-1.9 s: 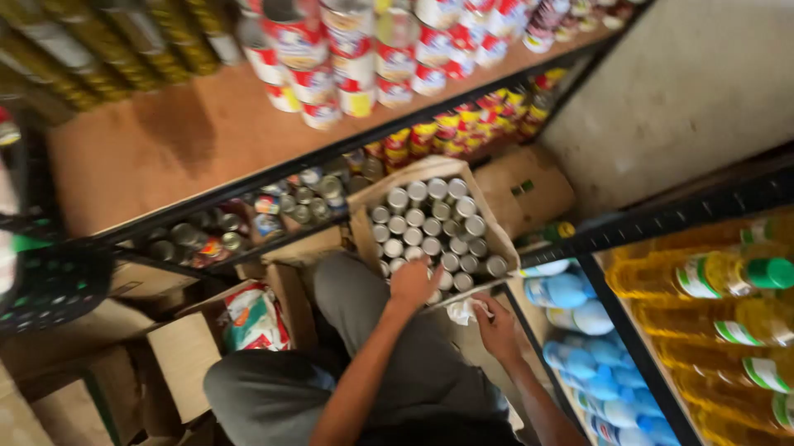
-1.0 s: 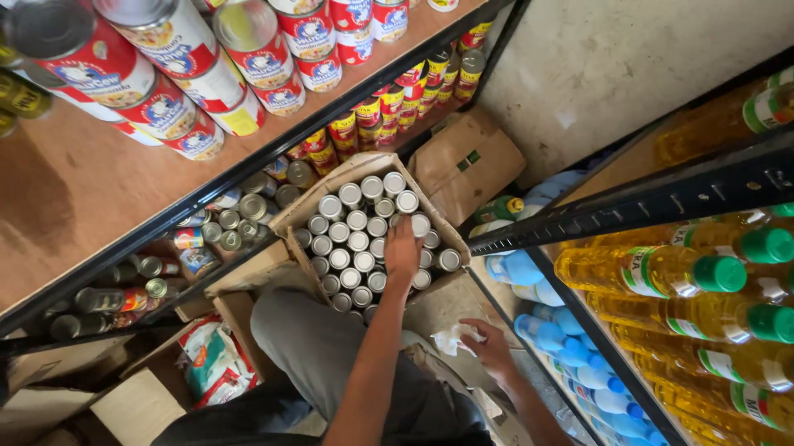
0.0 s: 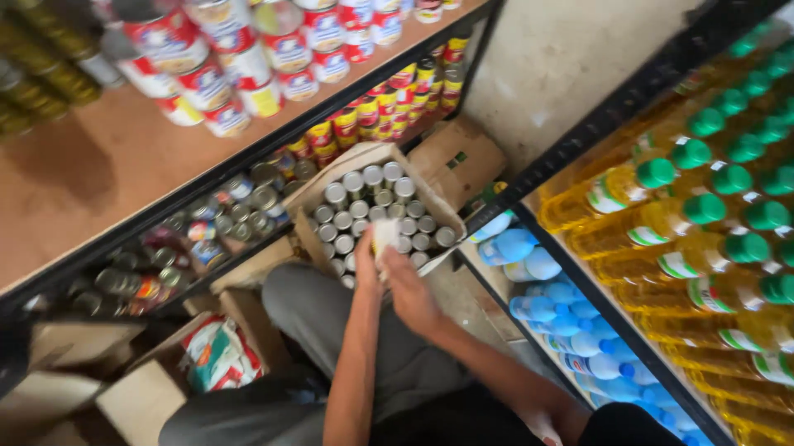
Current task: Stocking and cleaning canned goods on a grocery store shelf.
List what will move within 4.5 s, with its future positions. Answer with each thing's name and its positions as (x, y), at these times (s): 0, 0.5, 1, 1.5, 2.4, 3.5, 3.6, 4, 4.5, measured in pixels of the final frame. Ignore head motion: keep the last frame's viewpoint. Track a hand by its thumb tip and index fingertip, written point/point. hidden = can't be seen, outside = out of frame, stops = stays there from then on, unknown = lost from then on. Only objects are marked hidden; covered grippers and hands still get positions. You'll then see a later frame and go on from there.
white wiping cloth: (386, 235) (368, 220) (354, 232) (356, 227) (368, 222) (361, 229) (366, 223) (360, 236) (365, 232)
small yellow-labelled can: (377, 243) (364, 237) (354, 249) (350, 248) (363, 244) (353, 245) (356, 242) (351, 247) (351, 233)
left hand: (372, 226)/(380, 228) (362, 222)/(375, 223) (355, 225)/(364, 227) (353, 221)/(362, 226) (360, 221)/(370, 222) (352, 220)/(355, 222) (353, 220)/(355, 223) (348, 223)/(342, 232) (342, 220)/(349, 218)
right hand: (391, 275)/(382, 256) (362, 273)/(365, 236) (357, 286)/(354, 246) (358, 284)/(359, 245) (358, 279)/(363, 239) (353, 283)/(356, 246) (359, 258)/(364, 229) (357, 267)/(361, 236) (362, 273)/(364, 238)

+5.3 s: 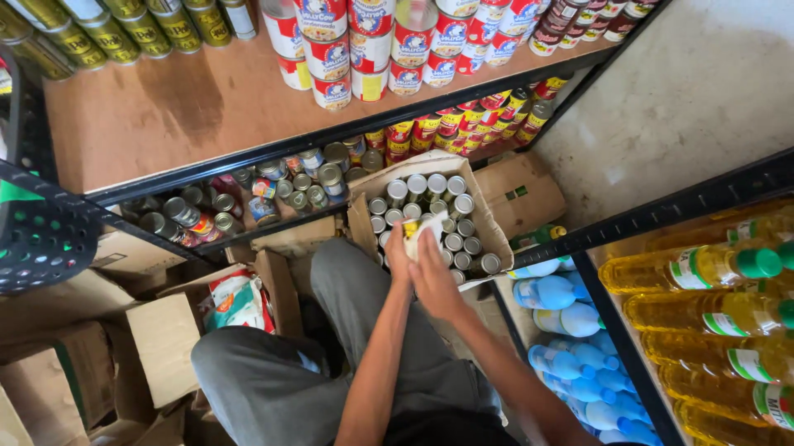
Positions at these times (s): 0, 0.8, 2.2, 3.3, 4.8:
white wiping cloth: (427, 232) (441, 233) (416, 237) (447, 243) hidden
small yellow-labelled can: (412, 233) (433, 232) (412, 245) (439, 245) (285, 219)
left hand: (400, 220)/(411, 220) (430, 233)/(436, 232) (431, 239)/(422, 226) (449, 257)/(445, 230) (224, 300)/(209, 313)
right hand: (412, 265)/(421, 234) (431, 253)/(434, 238) (416, 262)/(410, 251) (447, 239)/(448, 232) (302, 241)/(304, 208)

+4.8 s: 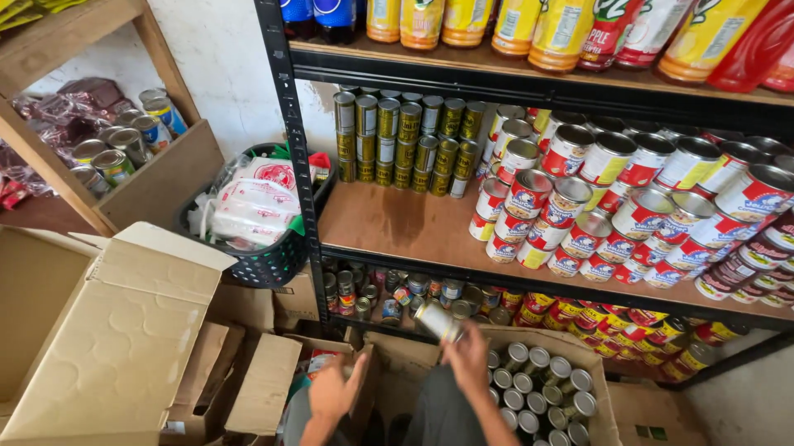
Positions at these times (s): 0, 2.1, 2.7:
small yellow-labelled can: (439, 322) (419, 182) (409, 199)
left hand: (364, 358)/(343, 362) (368, 379)/(357, 373) (360, 378)/(348, 388)
right hand: (443, 345)/(457, 321) (447, 166)/(423, 162) (398, 189)/(409, 168)

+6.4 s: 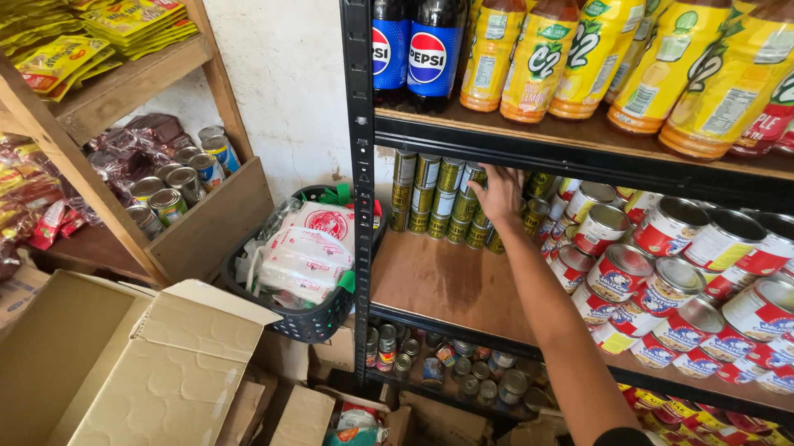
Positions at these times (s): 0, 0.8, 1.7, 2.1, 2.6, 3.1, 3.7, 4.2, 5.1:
small yellow-labelled can: (474, 180) (511, 211) hidden hidden hidden hidden hidden hidden hidden
right hand: (470, 181)/(479, 165) (483, 302)/(490, 286) outside outside outside outside outside outside outside

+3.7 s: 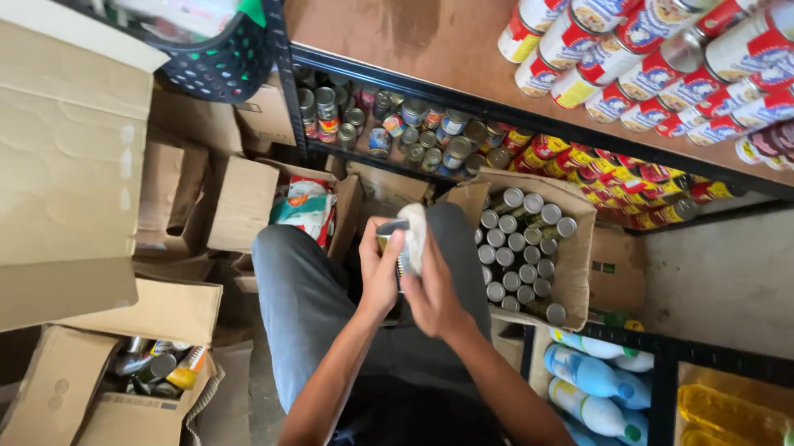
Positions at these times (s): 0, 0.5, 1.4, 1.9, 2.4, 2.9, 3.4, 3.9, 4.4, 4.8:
white wiping cloth: (413, 233) (433, 272) (389, 285) (397, 293) (393, 273) (381, 285) (357, 282) (303, 329) (323, 305) (310, 306)
small yellow-labelled can: (395, 251) (403, 253) (382, 245) (406, 262) (383, 274) (383, 269) (339, 279) (300, 294) (300, 316) (297, 300)
left hand: (404, 232)/(404, 229) (391, 250)/(411, 225) (352, 223)/(376, 226) (398, 234)/(406, 237) (369, 233)/(382, 245) (375, 247)/(384, 249) (333, 254)/(344, 255) (286, 269)/(302, 273) (307, 278)/(320, 297) (274, 270)/(293, 275)
right hand: (401, 277)/(417, 224) (428, 278)/(422, 268) (393, 291)/(394, 290) (404, 293)/(407, 294) (397, 275)/(401, 279) (388, 283)/(394, 287) (362, 290)/(359, 286) (313, 324)/(311, 322) (328, 308)/(326, 309) (317, 308)/(315, 307)

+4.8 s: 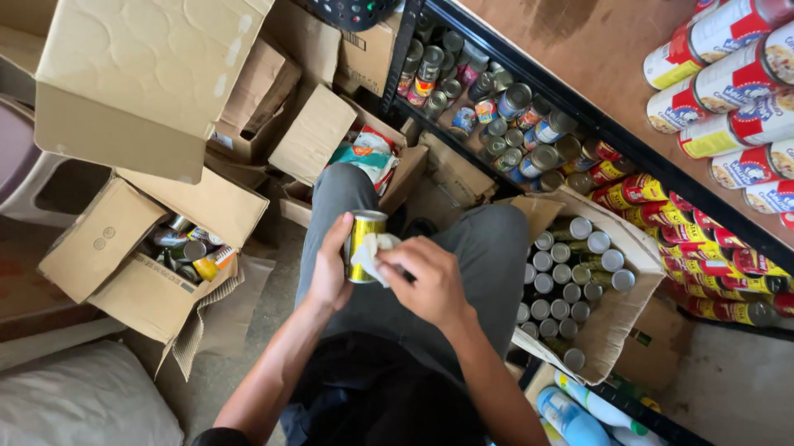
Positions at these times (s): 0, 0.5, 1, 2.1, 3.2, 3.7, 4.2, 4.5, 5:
white wiping cloth: (373, 255) (424, 227) (454, 244) (452, 260) (452, 242) (456, 251) (476, 211) (489, 210) (457, 228)
small yellow-labelled can: (365, 245) (404, 242) (429, 255) (441, 241) (440, 232) (446, 226) (450, 184) stops
left hand: (346, 211)/(359, 222) (396, 208)/(408, 226) (456, 281)/(443, 236) (446, 245)/(458, 221) (456, 234)/(472, 211) (464, 227)/(475, 205) (447, 139)/(465, 167) (443, 157)/(461, 172) (435, 154)/(454, 172)
right hand: (379, 260)/(378, 258) (425, 232)/(424, 235) (459, 251)/(462, 248) (460, 259)/(456, 254) (452, 241)/(452, 237) (454, 254)/(458, 247) (478, 219)/(479, 217) (484, 218)/(497, 205) (459, 240)/(461, 235)

